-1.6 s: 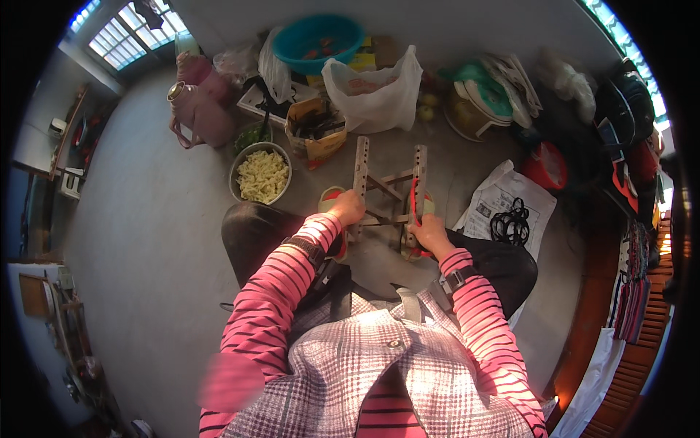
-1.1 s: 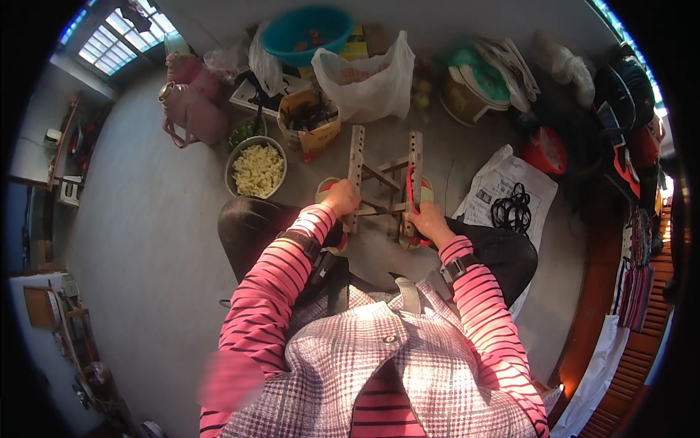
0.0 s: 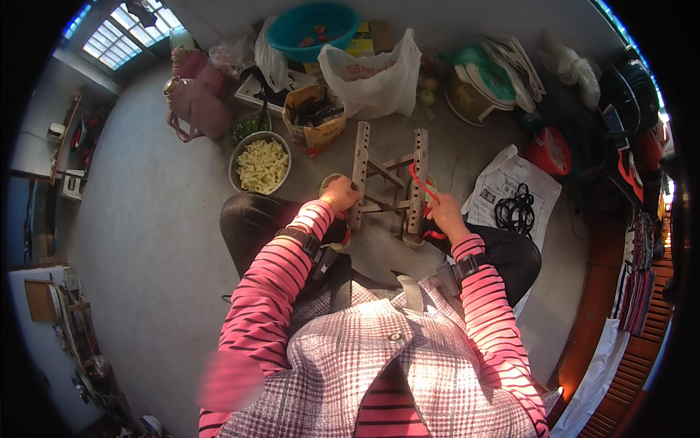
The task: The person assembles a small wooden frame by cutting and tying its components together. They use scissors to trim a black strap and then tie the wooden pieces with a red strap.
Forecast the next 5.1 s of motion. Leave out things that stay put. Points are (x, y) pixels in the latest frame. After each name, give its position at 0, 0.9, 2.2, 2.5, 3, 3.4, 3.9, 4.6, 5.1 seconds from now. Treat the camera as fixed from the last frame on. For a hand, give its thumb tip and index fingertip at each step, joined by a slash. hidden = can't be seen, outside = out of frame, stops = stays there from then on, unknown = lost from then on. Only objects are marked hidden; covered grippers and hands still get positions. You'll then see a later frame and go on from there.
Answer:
wooden folding stool frame: (389, 180) (389, 180) (389, 180) (389, 180) (390, 179) (388, 177) (396, 190) (388, 187) (375, 188)
red strap: (422, 185) (418, 186) (411, 203) (411, 203) (409, 200) (413, 179) (443, 159) (420, 219) (415, 224)
left hand: (360, 194)/(352, 189) (345, 185)/(343, 189) (385, 215)/(380, 199) (381, 216)/(382, 203) (384, 219)/(388, 204) (388, 215)/(386, 206) (394, 204)/(389, 204) (393, 187)/(390, 195) (376, 184)/(368, 192)
right hand: (431, 200)/(430, 204) (429, 196)/(432, 204) (413, 210)/(424, 216) (413, 209)/(423, 216) (413, 205)/(421, 212) (422, 187)/(428, 198) (449, 176)/(443, 186) (430, 224)/(431, 231) (430, 224)/(429, 230)

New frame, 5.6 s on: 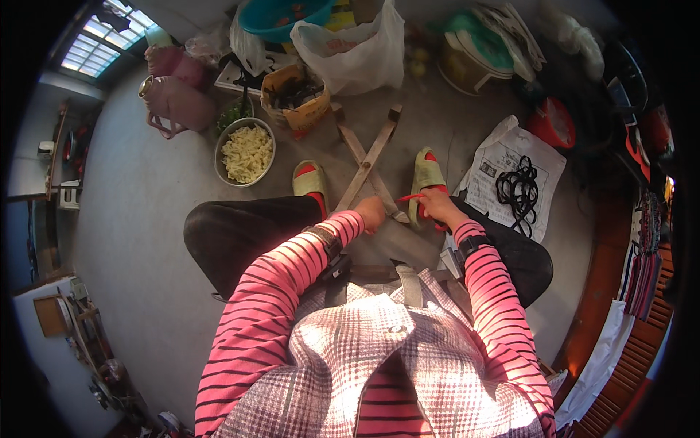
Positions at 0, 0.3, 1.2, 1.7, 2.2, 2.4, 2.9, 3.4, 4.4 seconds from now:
red strap: (413, 197) (401, 206) (383, 219) (424, 217) (430, 217) (422, 213) (430, 227) (427, 234) (408, 206)
left hand: (376, 218)/(373, 215) (380, 215)/(379, 204) (372, 229)/(370, 235) (376, 224)/(372, 229) (374, 214)/(373, 223) (373, 214)/(373, 221) (375, 221)/(378, 222) (378, 223)/(375, 224) (367, 225)/(364, 228)
right hand: (420, 199)/(420, 201) (403, 210)/(403, 208) (404, 246)/(406, 248) (436, 223)/(434, 231) (454, 225)/(443, 222) (446, 236)/(437, 232) (449, 243)/(451, 248) (442, 246)/(446, 246) (424, 223)/(425, 225)

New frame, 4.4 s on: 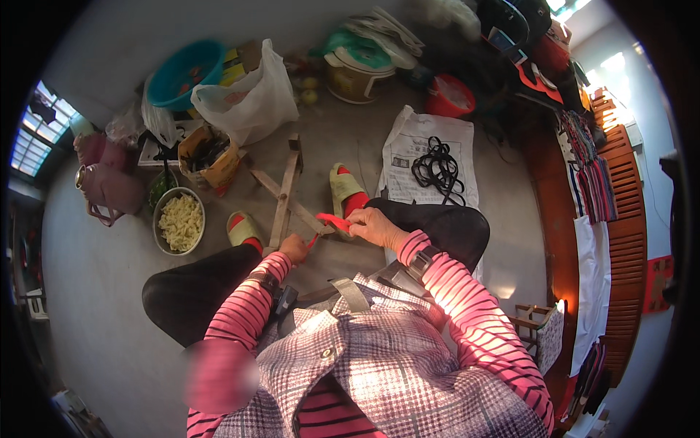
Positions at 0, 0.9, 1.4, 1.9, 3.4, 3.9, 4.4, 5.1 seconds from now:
red strap: (334, 221) (349, 233) (344, 248) (330, 254) (326, 249) stops
left hand: (306, 253)/(304, 257) (320, 252)/(316, 254) (325, 251)/(324, 252) (331, 245)/(331, 246) (330, 244)/(327, 255) (328, 241)/(329, 245) stops
right hand: (350, 229)/(351, 230) (361, 236)/(362, 235) (354, 260)/(353, 259) (343, 281)/(342, 280) (332, 248)/(328, 247) stops

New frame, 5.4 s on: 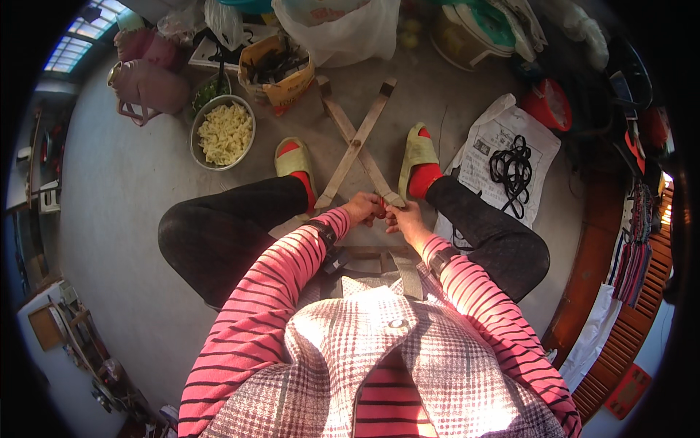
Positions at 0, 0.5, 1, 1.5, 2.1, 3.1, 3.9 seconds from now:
left hand: (384, 209)/(385, 209) (385, 208)/(384, 210) (387, 206)/(385, 210) (386, 204)/(383, 211) (388, 205)/(380, 211) (372, 189)/(369, 193) (369, 188)/(370, 188)

